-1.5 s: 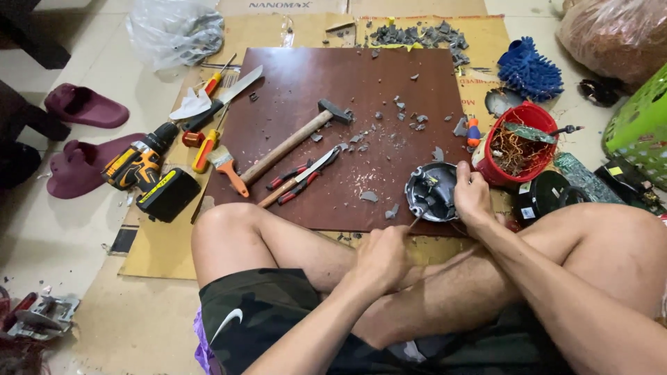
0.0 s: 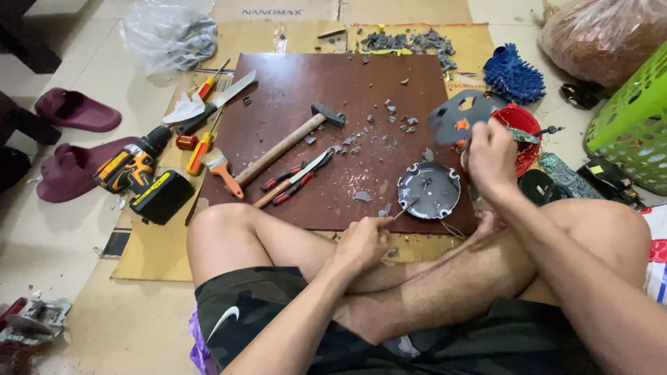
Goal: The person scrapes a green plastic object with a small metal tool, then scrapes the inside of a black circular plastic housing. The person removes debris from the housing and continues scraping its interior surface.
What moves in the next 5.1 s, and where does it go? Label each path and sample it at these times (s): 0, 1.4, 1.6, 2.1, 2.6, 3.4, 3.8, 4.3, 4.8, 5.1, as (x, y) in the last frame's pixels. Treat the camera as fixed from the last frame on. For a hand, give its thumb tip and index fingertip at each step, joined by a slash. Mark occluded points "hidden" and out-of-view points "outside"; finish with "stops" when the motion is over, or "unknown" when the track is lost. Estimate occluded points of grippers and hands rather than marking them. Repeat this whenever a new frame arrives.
black circular plastic housing: (429, 191) (428, 197) (428, 202) (430, 198) (428, 198) (416, 210) (412, 220) (408, 219) (405, 221) (409, 216)
thin metal screwdriver: (398, 214) (409, 216) (409, 219) (405, 207) (407, 205) (372, 206) (381, 217) (378, 225) (373, 223) (379, 223)
flat dark plastic disc with holes: (461, 118) (490, 101) stops
small gray plastic fragment: hidden hidden hidden hidden hidden hidden hidden hidden (397, 211) (441, 129)
left hand: (382, 234)/(391, 223) (402, 234)/(409, 233) (402, 242)/(400, 231) (394, 221)/(400, 216) (388, 227)/(398, 214) (367, 201)/(340, 208) (376, 207)/(345, 219) (371, 223)/(351, 232) stops
right hand: (474, 129)/(464, 146) (435, 167)/(436, 175) (440, 169)/(438, 177) (440, 170)/(439, 179) (437, 168)/(434, 178) (416, 178)/(415, 186) (408, 187)/(405, 194) (405, 204)/(399, 186) (398, 219)/(393, 213) (439, 139)/(439, 132)

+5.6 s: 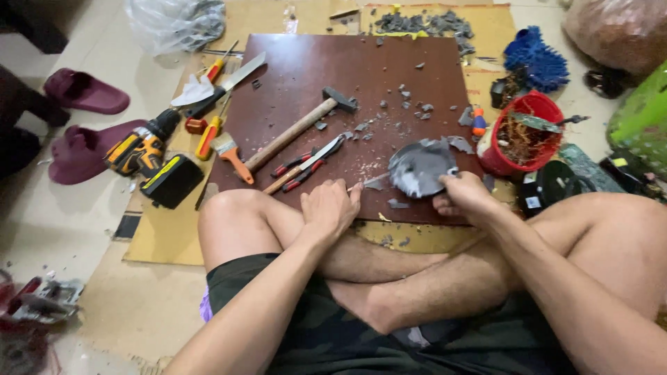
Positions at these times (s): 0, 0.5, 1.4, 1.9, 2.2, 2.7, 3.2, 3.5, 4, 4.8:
black circular plastic housing: (422, 169) (435, 123) (435, 123) (433, 187) (429, 198) (426, 200) (427, 194) (431, 195) (429, 185) (426, 187)
thin metal screwdriver: (365, 184) (292, 156) (297, 156) (369, 190) (389, 200) (403, 222) (411, 218) (414, 221) (402, 210) (405, 219)
left hand: (358, 184)/(342, 195) (312, 158)/(314, 173) (317, 162)/(319, 176) (361, 209)/(365, 195) (384, 219)/(386, 206) (392, 240)/(391, 238) (415, 243)/(407, 244) (413, 250)/(408, 240) (395, 232)/(398, 222) (391, 240)/(403, 227)
right hand: (443, 177)/(447, 181) (396, 242)/(400, 230) (419, 113)/(405, 145) (463, 166)/(455, 159) (439, 167)/(436, 172) (434, 167)/(434, 178) (442, 161)/(444, 181) (452, 162)/(452, 178) (453, 161)/(448, 164) (442, 155)/(437, 163)

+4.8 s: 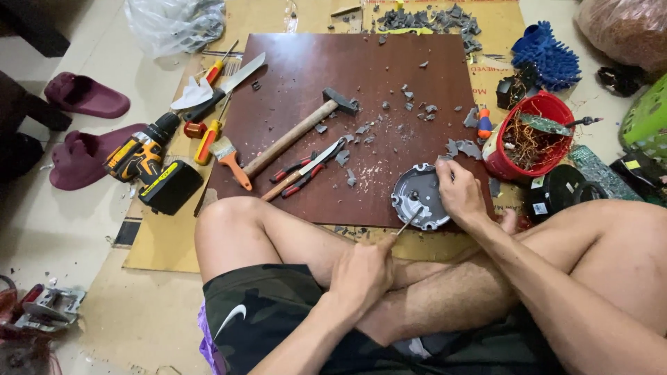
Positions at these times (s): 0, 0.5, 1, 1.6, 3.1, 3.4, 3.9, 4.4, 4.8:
black circular plastic housing: (421, 196) (419, 199) (417, 201) (419, 204) (415, 206) (416, 209) (419, 224) stops
thin metal screwdriver: (400, 230) (396, 228) (394, 231) (400, 243) (390, 238) (382, 232) (382, 253) (386, 255) (389, 256)
left hand: (386, 253)/(399, 238) (381, 250)/(393, 238) (381, 250)/(393, 245) (389, 254)/(400, 241) (374, 250)/(386, 245) (362, 240)/(369, 239) (369, 258)/(372, 257) (384, 253)/(380, 253) (395, 266)/(393, 260)
right hand: (437, 163)/(432, 170) (435, 167)/(430, 177) (432, 168)/(428, 178) (439, 166)/(436, 174) (432, 174)/(427, 182) (424, 170)/(420, 181) (412, 184)/(417, 191) stops

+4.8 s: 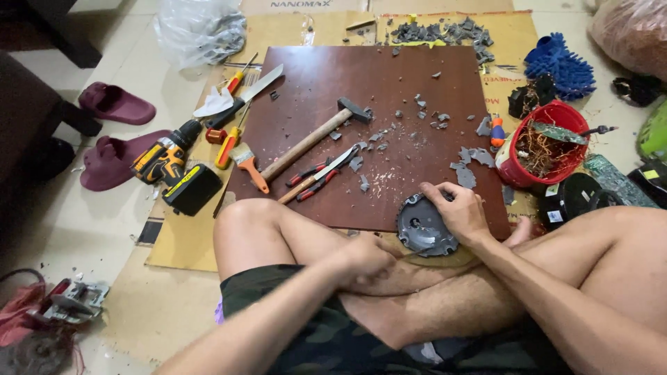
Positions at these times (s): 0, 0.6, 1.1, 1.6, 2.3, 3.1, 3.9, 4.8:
black circular plastic housing: (426, 225) (433, 213) (436, 209) (437, 208) (443, 201) (448, 199) (451, 194) (461, 196)
thin metal screwdriver: (400, 255) (425, 254) (412, 236) (419, 242) (439, 232) (441, 232) (453, 233) (445, 224)
left hand: (406, 265)/(404, 260) (416, 276)/(415, 272) (389, 241)/(408, 242) (405, 252)/(418, 245) (424, 257)/(434, 240) (434, 239)/(438, 233) (446, 240)/(450, 232) (425, 237)/(440, 231)
right hand: (421, 188)/(427, 197) (442, 175)/(446, 190) (439, 171)/(443, 186) (444, 168)/(444, 186) (458, 162)/(459, 176) (460, 155)/(463, 186) (487, 169)/(482, 197) (466, 162)/(475, 170)

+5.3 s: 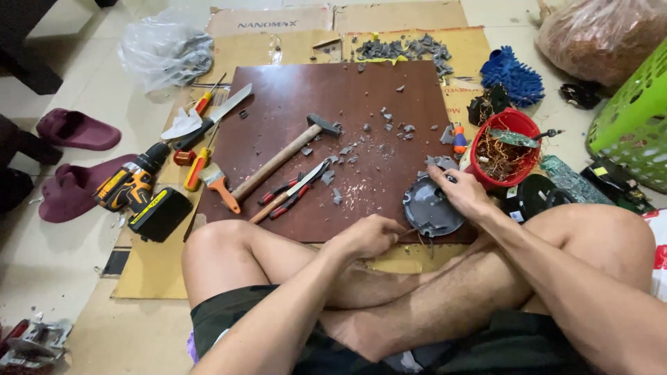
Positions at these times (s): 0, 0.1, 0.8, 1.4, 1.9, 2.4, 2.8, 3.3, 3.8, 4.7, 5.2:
black circular plastic housing: (434, 205) (435, 206) (433, 204) (433, 204) (437, 202) (441, 202) (437, 200) (435, 203) (435, 199) (412, 182) (412, 180)
thin metal screwdriver: (406, 232) (411, 227) (419, 235) (418, 242) (420, 241) (426, 235) (418, 240) (418, 240) (414, 239) (397, 224) (397, 222)
large jagged gray plastic fragment: hidden hidden hidden hidden hidden hidden hidden (432, 198) (432, 200) (411, 192) (459, 130)
left hand: (394, 240)/(403, 238) (393, 236)/(403, 238) (410, 243)/(418, 240) (412, 250)/(422, 242) (412, 249)/(421, 239) (414, 245)/(424, 241) (408, 249)/(417, 240) (409, 251)/(415, 242) (408, 248)/(414, 240) (391, 232)/(397, 227) (391, 230)/(396, 224)
right hand: (425, 169)/(433, 183) (425, 170)/(433, 183) (428, 168)/(434, 181) (431, 166)/(438, 180) (437, 163)/(445, 180) (447, 162)/(451, 181) (443, 159)/(448, 179) (424, 219)/(431, 208) (424, 216)/(433, 216) (418, 212)/(430, 211) (468, 119)/(471, 118)

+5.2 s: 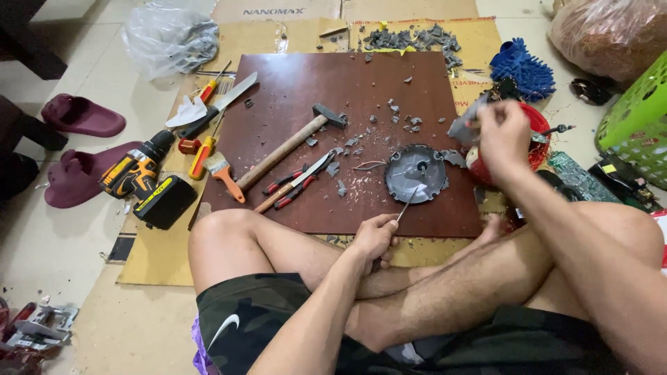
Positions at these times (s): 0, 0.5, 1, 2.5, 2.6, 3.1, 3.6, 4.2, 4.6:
black circular plastic housing: (416, 174) (421, 186) (416, 194) (418, 203) stops
thin metal screwdriver: (400, 216) (399, 227) (390, 217) (414, 236) (412, 235) (403, 235) (403, 239) (403, 235) (397, 235)
large jagged gray plastic fragment: (467, 123) (443, 73) stops
left hand: (394, 224)/(399, 217) (392, 243)/(399, 225) (374, 219)/(384, 224) (401, 255)/(406, 242) (401, 257)/(402, 248) (395, 252)/(389, 258) (392, 255)/(401, 247) (394, 244)/(403, 240) (390, 243)/(397, 237)
right hand: (475, 111)/(479, 110) (431, 161)/(426, 156) (428, 166)/(426, 166) (430, 167)/(435, 173) (434, 169)/(438, 177) (431, 175)/(433, 186) (430, 173)/(431, 185) (425, 201)/(431, 169) (423, 234)/(421, 206)

